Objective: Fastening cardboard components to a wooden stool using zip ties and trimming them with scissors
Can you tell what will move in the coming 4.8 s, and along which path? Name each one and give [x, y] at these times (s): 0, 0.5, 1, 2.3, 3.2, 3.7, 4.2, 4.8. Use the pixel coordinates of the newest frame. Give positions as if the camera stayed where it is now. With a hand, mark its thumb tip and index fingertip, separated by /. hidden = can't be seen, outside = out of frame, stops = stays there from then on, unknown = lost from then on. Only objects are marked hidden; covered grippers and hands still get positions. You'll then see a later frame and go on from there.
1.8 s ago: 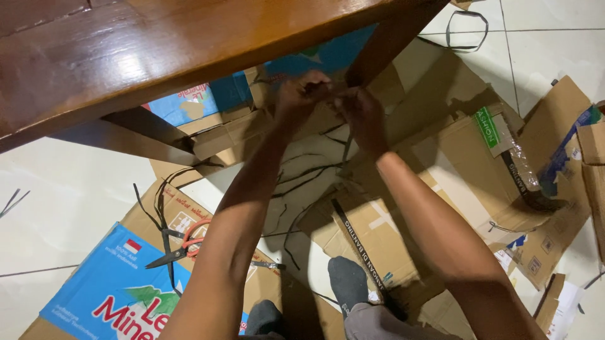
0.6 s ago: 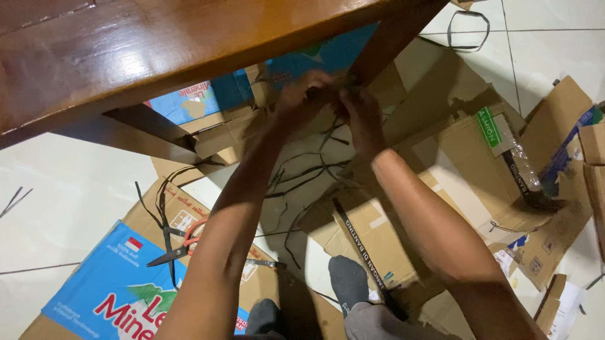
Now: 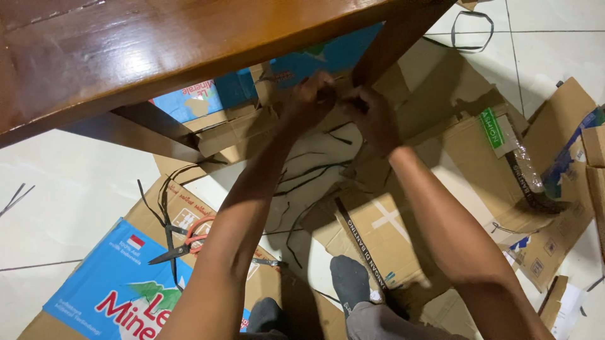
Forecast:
left hand: [339, 91]/[334, 80] [330, 92]/[329, 79] [331, 94]/[333, 81] [331, 71]/[322, 81] [320, 67]/[321, 71] [329, 70]/[323, 71] [337, 81]/[330, 83] [332, 83]/[329, 79]
right hand: [341, 104]/[344, 96] [342, 99]/[342, 98] [338, 90]/[338, 96] [354, 119]/[342, 113] [339, 103]/[332, 103] [342, 105]/[342, 115] [337, 92]/[334, 101] [338, 93]/[340, 84]

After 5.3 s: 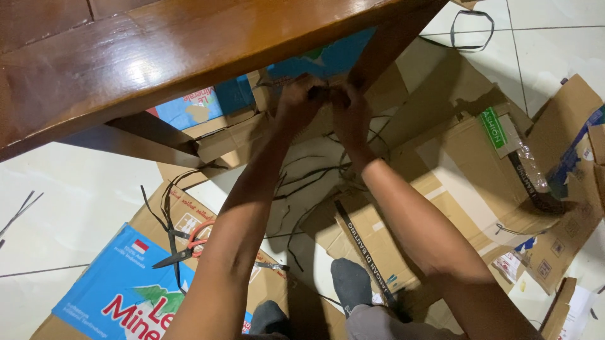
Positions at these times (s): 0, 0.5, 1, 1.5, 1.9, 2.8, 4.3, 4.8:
long black tie string: [329, 93] [330, 97] [329, 96] [330, 97] [328, 97] [331, 115] [311, 170] [277, 197]
left hand: [331, 90]/[328, 91] [329, 94]/[329, 90] [328, 92]/[324, 86] [334, 92]/[332, 96] [330, 93]/[322, 103] [328, 91]/[320, 96] [268, 192]/[271, 182] [214, 259]/[215, 243]
right hand: [332, 91]/[336, 88] [330, 98]/[333, 91] [333, 93]/[333, 93] [331, 96]/[329, 94] [329, 100]/[331, 94] [335, 124]/[331, 125] [303, 185]/[306, 161] [285, 222]/[289, 228]

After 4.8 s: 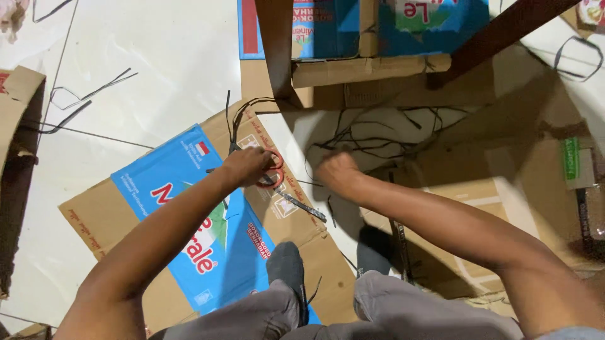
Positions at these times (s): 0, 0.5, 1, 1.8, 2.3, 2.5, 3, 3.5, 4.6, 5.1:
orange-handled scissors: [253, 172] [252, 173] [319, 148] [434, 151] [441, 168] [454, 150] [431, 125] [421, 102] [432, 86] [426, 88]
long black tie string: [337, 144] [340, 140] [363, 118] [363, 118] [420, 87] [414, 86] [407, 79] [406, 76] [406, 71] [402, 74]
left hand: [263, 177]/[267, 164] [266, 175]/[269, 168] [330, 158]/[334, 148] [417, 181]/[422, 180] [417, 93]/[410, 75] [416, 93]/[407, 89] [409, 71]/[402, 80] [411, 68]/[403, 81] [401, 79]/[395, 81] [402, 80]/[397, 82]
right hand: [330, 174]/[332, 181] [322, 186]/[330, 188] [349, 153]/[349, 164] [419, 148]/[414, 158] [428, 180]/[423, 169] [441, 157]/[436, 166] [451, 143]/[435, 135] [419, 136]/[417, 113] [431, 93]/[423, 91] [438, 118]/[428, 87]

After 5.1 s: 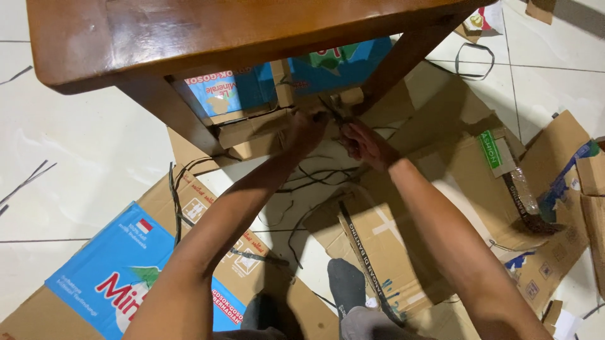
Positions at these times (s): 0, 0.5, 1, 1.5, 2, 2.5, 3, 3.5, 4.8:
orange-handled scissors: [344, 127] [344, 124] [348, 149] [354, 190] [335, 191] stops
long black tie string: [322, 115] [324, 115] [319, 139] [309, 162] [274, 174] [271, 162] [270, 159] [273, 155] [276, 154]
left hand: [324, 120]/[320, 123] [332, 128]/[326, 125] [319, 137]/[313, 133] [307, 150]/[310, 149] [272, 135]/[269, 139] [263, 131]/[257, 113] [255, 131]/[252, 113] [260, 131]/[256, 115] [265, 140]/[260, 120]
right hand: [365, 148]/[349, 120] [384, 173]/[354, 127] [346, 153]/[342, 149] [372, 201]/[369, 187] [305, 156]/[306, 156] [291, 139]/[295, 135] [286, 123]/[273, 112] [284, 116]/[264, 108] [275, 117]/[262, 109]

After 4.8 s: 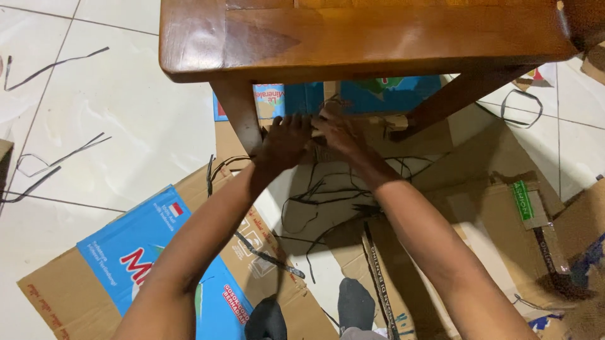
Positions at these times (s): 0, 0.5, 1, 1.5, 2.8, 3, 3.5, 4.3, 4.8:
long black tie string: [314, 165] [315, 165] [313, 167] [315, 163] [317, 152] [317, 155] [316, 159] [311, 161] [308, 155]
left hand: [306, 151]/[305, 131] [307, 135]/[303, 119] [300, 136]/[295, 124] [306, 134]/[301, 123] [305, 133]/[296, 138] [308, 133]/[301, 134] [303, 137]/[302, 129] [318, 127]/[306, 129] [308, 129]/[302, 118]
right hand: [318, 131]/[308, 121] [318, 124]/[314, 116] [315, 132]/[306, 120] [312, 126]/[312, 109] [317, 144]/[315, 148] [316, 145]/[312, 147] [322, 145]/[320, 151] [306, 158]/[310, 161] [306, 142]/[311, 150]

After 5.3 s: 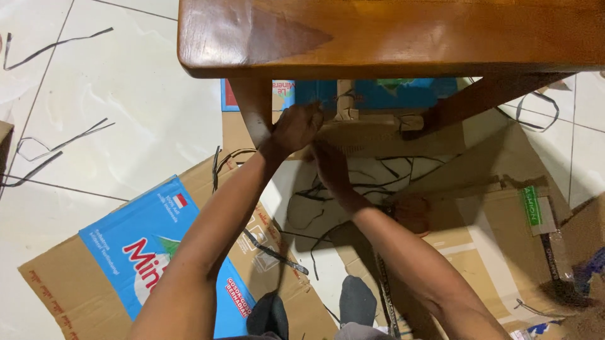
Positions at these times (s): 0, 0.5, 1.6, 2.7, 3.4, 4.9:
long black tie string: [315, 142] [321, 140] [311, 156] [316, 152] [315, 160] [313, 150]
left hand: [322, 109]/[319, 118] [324, 124]/[324, 124] [310, 138]/[303, 140] [318, 166]/[309, 169] [319, 175]/[310, 169] [304, 157]/[306, 163]
right hand: [310, 146]/[313, 157] [317, 137]/[315, 143] [311, 161]/[309, 154] [309, 143]/[316, 137] [303, 149]/[311, 145] [314, 151]/[317, 146]

